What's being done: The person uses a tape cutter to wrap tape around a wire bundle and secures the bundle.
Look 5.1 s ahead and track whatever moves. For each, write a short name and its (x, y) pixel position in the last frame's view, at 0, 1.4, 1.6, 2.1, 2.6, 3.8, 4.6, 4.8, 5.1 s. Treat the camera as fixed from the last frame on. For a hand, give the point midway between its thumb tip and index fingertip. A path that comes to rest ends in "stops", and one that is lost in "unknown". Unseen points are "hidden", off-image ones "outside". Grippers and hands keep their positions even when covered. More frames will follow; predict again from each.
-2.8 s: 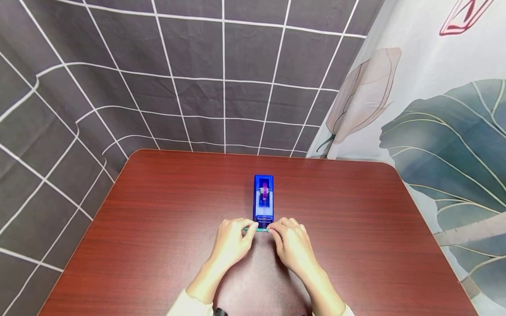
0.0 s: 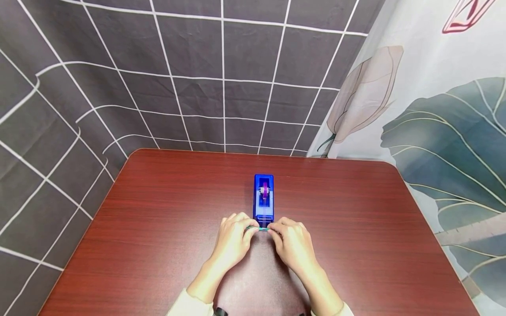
thin teal wire bundle: (263, 230) (263, 238) (263, 241) stops
left hand: (261, 231) (261, 239) (261, 242) (261, 248) stops
right hand: (272, 231) (274, 240) (274, 243) (274, 251) (274, 249) (270, 250) (274, 248) stops

